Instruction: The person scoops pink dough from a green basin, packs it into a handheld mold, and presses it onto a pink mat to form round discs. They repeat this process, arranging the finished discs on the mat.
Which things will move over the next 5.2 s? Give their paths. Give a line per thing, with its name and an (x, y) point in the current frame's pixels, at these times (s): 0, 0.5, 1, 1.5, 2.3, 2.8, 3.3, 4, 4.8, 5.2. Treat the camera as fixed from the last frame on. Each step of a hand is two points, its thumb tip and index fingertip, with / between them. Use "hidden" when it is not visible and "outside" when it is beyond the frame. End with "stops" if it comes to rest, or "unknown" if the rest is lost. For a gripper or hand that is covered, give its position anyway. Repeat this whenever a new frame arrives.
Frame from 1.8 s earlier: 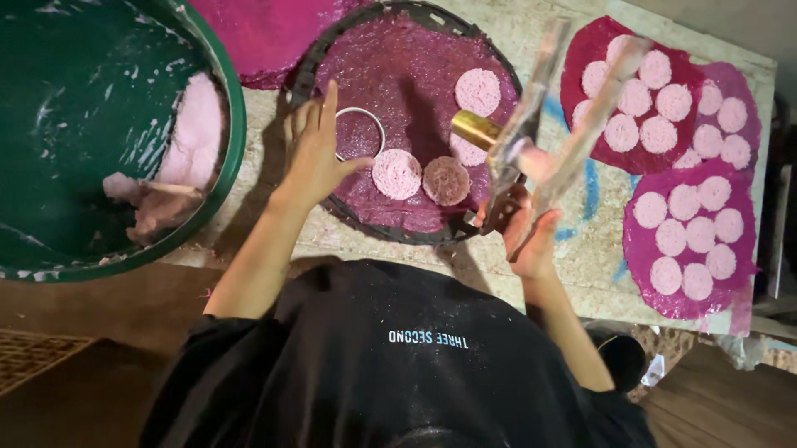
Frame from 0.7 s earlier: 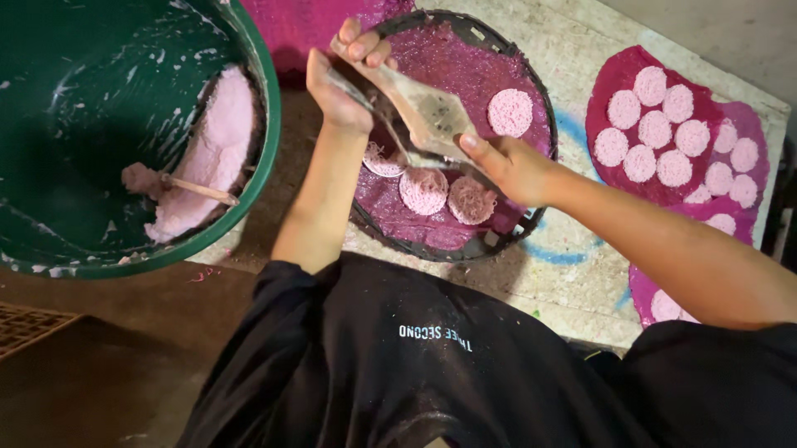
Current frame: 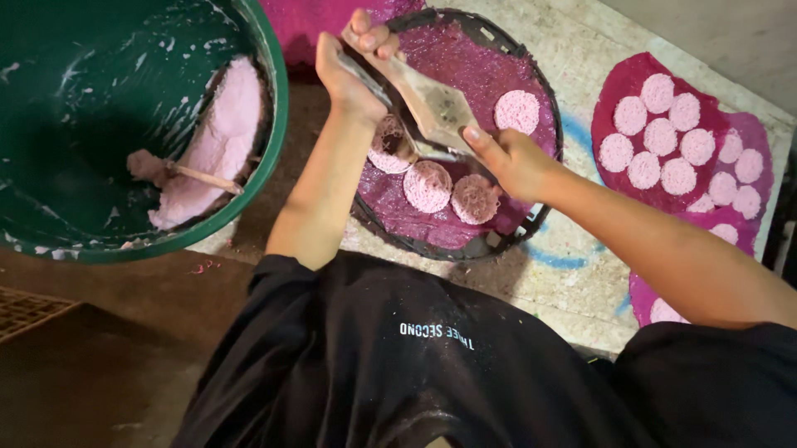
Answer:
wooden dough press with brass nozzle: (426, 115) (402, 106) (546, 162) (599, 210) (572, 183) (491, 139) (491, 127) (628, 113) (339, 430) (279, 219)
white ring mold: (391, 148) (391, 148) (389, 159) (408, 150) (463, 162) (463, 162) (463, 162) (463, 162) (463, 162) (460, 155)
left hand: (333, 27)/(358, 31) (314, 2)/(339, 10) (386, 193)/(379, 111) (404, 184)/(394, 102) (507, 128)/(505, 90) (427, 45)/(435, 73) (435, 44)/(436, 70) (577, 129)/(587, 72) (289, 413)/(297, 367) (263, 274)/(282, 267)
right hand: (464, 129)/(476, 174) (445, 131)/(446, 153) (561, 234)/(509, 202) (611, 274)/(555, 232) (604, 241)/(549, 246) (533, 155)/(529, 198) (533, 146)/(531, 171) (686, 166)/(657, 161) outside/(449, 423) (441, 169)/(440, 171)

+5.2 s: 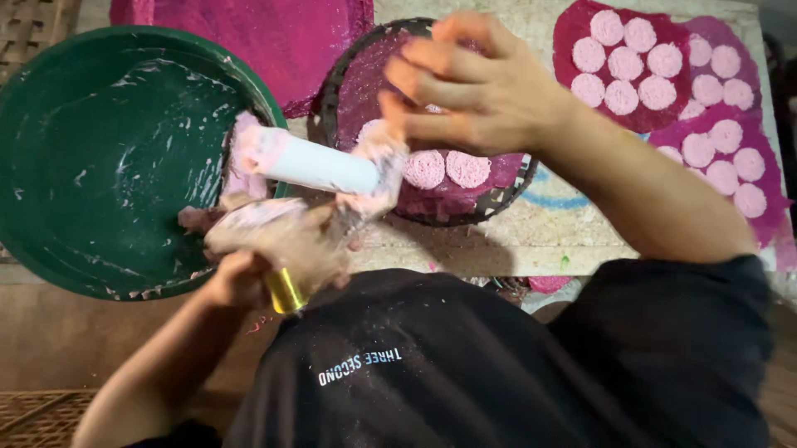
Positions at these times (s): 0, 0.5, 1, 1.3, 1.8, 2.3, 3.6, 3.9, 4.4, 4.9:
wooden dough press with brass nozzle: (305, 212) (218, 216) (198, 212) (175, 216) (14, 276) (41, 267) (74, 216) (96, 199) (101, 202) (18, 178)
white ring mold: (443, 132) (439, 127) (441, 133) (440, 127) (416, 152) stops
wooden spatula: (209, 217) (209, 217) (209, 217) (209, 217) (209, 217) (199, 197) (107, 218) (186, 181) (206, 188) (143, 203)
lump of pink dough: (239, 180) (239, 180) (239, 180) (239, 180) (239, 180) (202, 208) (214, 223) stops
left hand: (305, 259)/(318, 255) (238, 250)/(258, 249) (242, 241)/(250, 245) (226, 248)/(227, 238) (90, 275)/(57, 273) (82, 255)/(40, 260) (121, 223)/(95, 188) (145, 211)/(88, 157) (150, 220)/(70, 155) (81, 184)/(4, 165)
right hand: (422, 107)/(421, 105) (433, 142)/(424, 121) (437, 136)/(436, 130) (441, 139)/(437, 130) (261, 185)/(245, 167) (228, 204)/(234, 184) (206, 190)/(172, 187) (151, 224)/(143, 213) (167, 222)/(155, 212) (192, 230)/(118, 203)

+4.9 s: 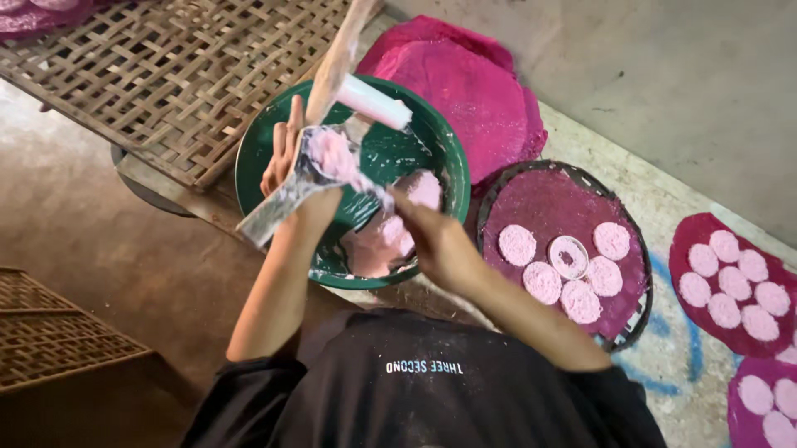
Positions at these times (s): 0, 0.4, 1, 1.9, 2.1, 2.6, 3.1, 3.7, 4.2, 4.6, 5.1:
wooden dough press with brass nozzle: (324, 139) (335, 144) (485, 222) (594, 315) (635, 284) (592, 255) (591, 252) (656, 298) (700, 342) (699, 339) (694, 345)
white ring mold: (568, 258) (568, 258) (568, 258) (568, 258) (568, 258) (568, 258) (568, 258) (568, 258) (568, 258) (589, 259) (543, 249)
wooden spatula: (377, 193) (391, 186) (372, 220) stops
left hand: (350, 161)/(325, 128) (356, 155)/(337, 126) (443, 283)/(474, 262) (587, 339)/(580, 328) (631, 291)/(654, 252) (557, 176)/(571, 185) (554, 168)/(580, 178) (526, 272)/(536, 258) (516, 273)/(526, 240) (533, 283)/(535, 236) (532, 275)/(530, 219)
right hand: (413, 227)/(393, 186) (414, 213)/(402, 179) (561, 205)/(505, 156) (622, 344)/(659, 276) (719, 325)/(624, 321) (629, 284)/(596, 318) (634, 279)/(596, 304) (685, 350)/(622, 306) (713, 402)/(643, 343) (712, 397)/(641, 339) (707, 398)/(641, 341)

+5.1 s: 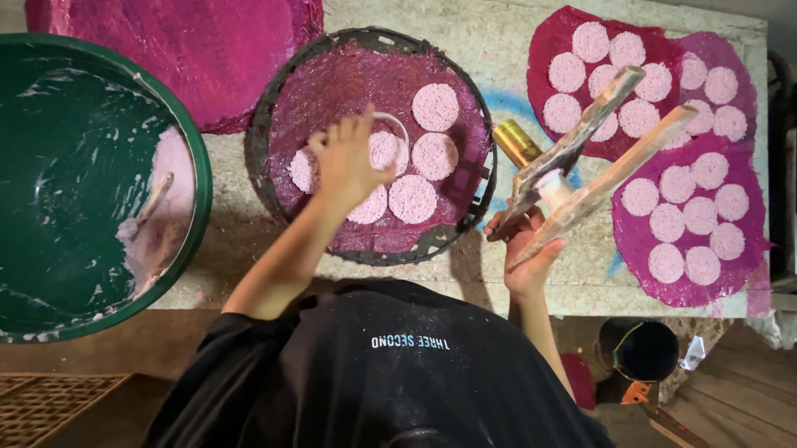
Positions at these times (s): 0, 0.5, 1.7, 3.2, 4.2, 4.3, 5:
wooden dough press with brass nozzle: (555, 189) (550, 181) (492, 176) (348, 122) (337, 122) (346, 129) (494, 162)
white ring mold: (384, 139) (330, 122) (357, 158) (339, 162) stops
left hand: (393, 170)/(362, 105) (270, 151)/(257, 128) (328, 144)/(334, 126) (250, 60)/(268, 69) (225, 48)/(258, 61) (229, 56)/(272, 65) (341, 191)/(339, 126)
right hand: (567, 248)/(510, 202) (561, 246)/(505, 201) (513, 240)/(465, 198) (381, 133)/(402, 153) (386, 133)/(389, 147) (394, 146)/(391, 156) (513, 206)/(472, 207)

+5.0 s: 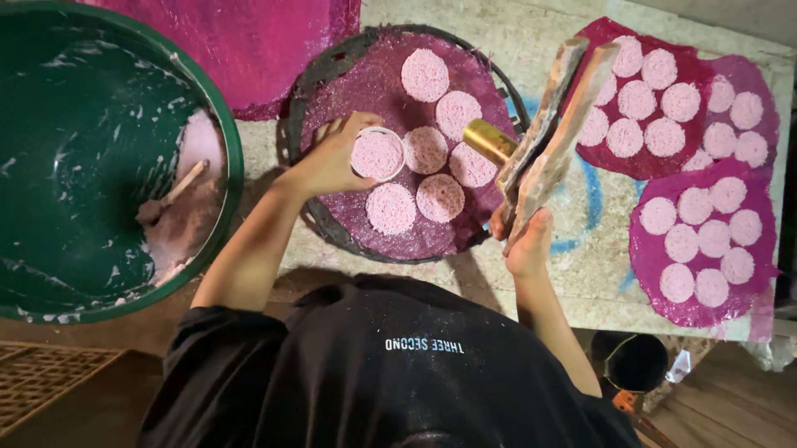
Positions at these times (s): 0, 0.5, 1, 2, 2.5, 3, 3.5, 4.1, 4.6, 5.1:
wooden dough press with brass nozzle: (533, 168) (549, 174) (379, 302) (57, 237) outside outside (9, 245) (64, 222) (59, 219) outside
white ring mold: (377, 154) (384, 100) (356, 81) stops
wooden spatula: (179, 188) (179, 188) (179, 188) (166, 166) (160, 156) (163, 202) (177, 200) (124, 226) (186, 181) (43, 175)
lump of pink dough: (187, 199) (187, 199) (187, 199) (187, 199) (187, 199) (169, 182) (190, 180) stops
left hand: (373, 185)/(378, 119) (386, 129)/(391, 47) (412, 335)/(433, 311) (80, 295)/(99, 268) (33, 236)/outside (5, 237)/outside (49, 222)/outside (65, 226)/(89, 197) (116, 233)/(66, 186) outside
right hand: (551, 214)/(504, 212) (569, 222)/(518, 213) (448, 318)/(448, 258) (29, 123)/outside (176, 157)/(182, 149) (192, 195)/(157, 203) (165, 209)/(179, 207) (138, 253)/(134, 246) (103, 244)/(95, 235) (87, 230)/outside

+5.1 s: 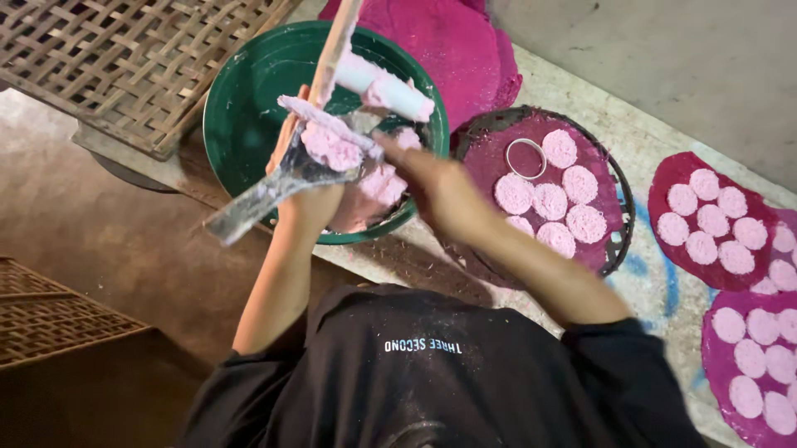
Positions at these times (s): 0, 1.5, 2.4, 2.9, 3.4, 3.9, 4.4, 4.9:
wooden dough press with brass nozzle: (318, 143) (490, 263) (658, 280) (617, 271) (594, 241) (569, 220) (531, 205) (532, 193)
wooden spatula: (361, 141) (385, 202) stops
round black tray with pink mat: (542, 195) (542, 195) (526, 203) (517, 209) (526, 198) (542, 196) stops
left hand: (345, 143)/(305, 102) (478, 286)/(482, 258) (463, 134)/(456, 116) (437, 232)/(424, 209) (476, 226)/(465, 196) (516, 150)/(534, 143) (470, 140)/(483, 141) (480, 124)/(491, 131)
right hand: (403, 180)/(375, 133) (554, 300)/(577, 256) (632, 337)/(618, 301) (597, 328)/(594, 309) (632, 297)/(577, 277) (619, 234)/(577, 271) (572, 221)/(553, 261) (568, 214)/(545, 223)

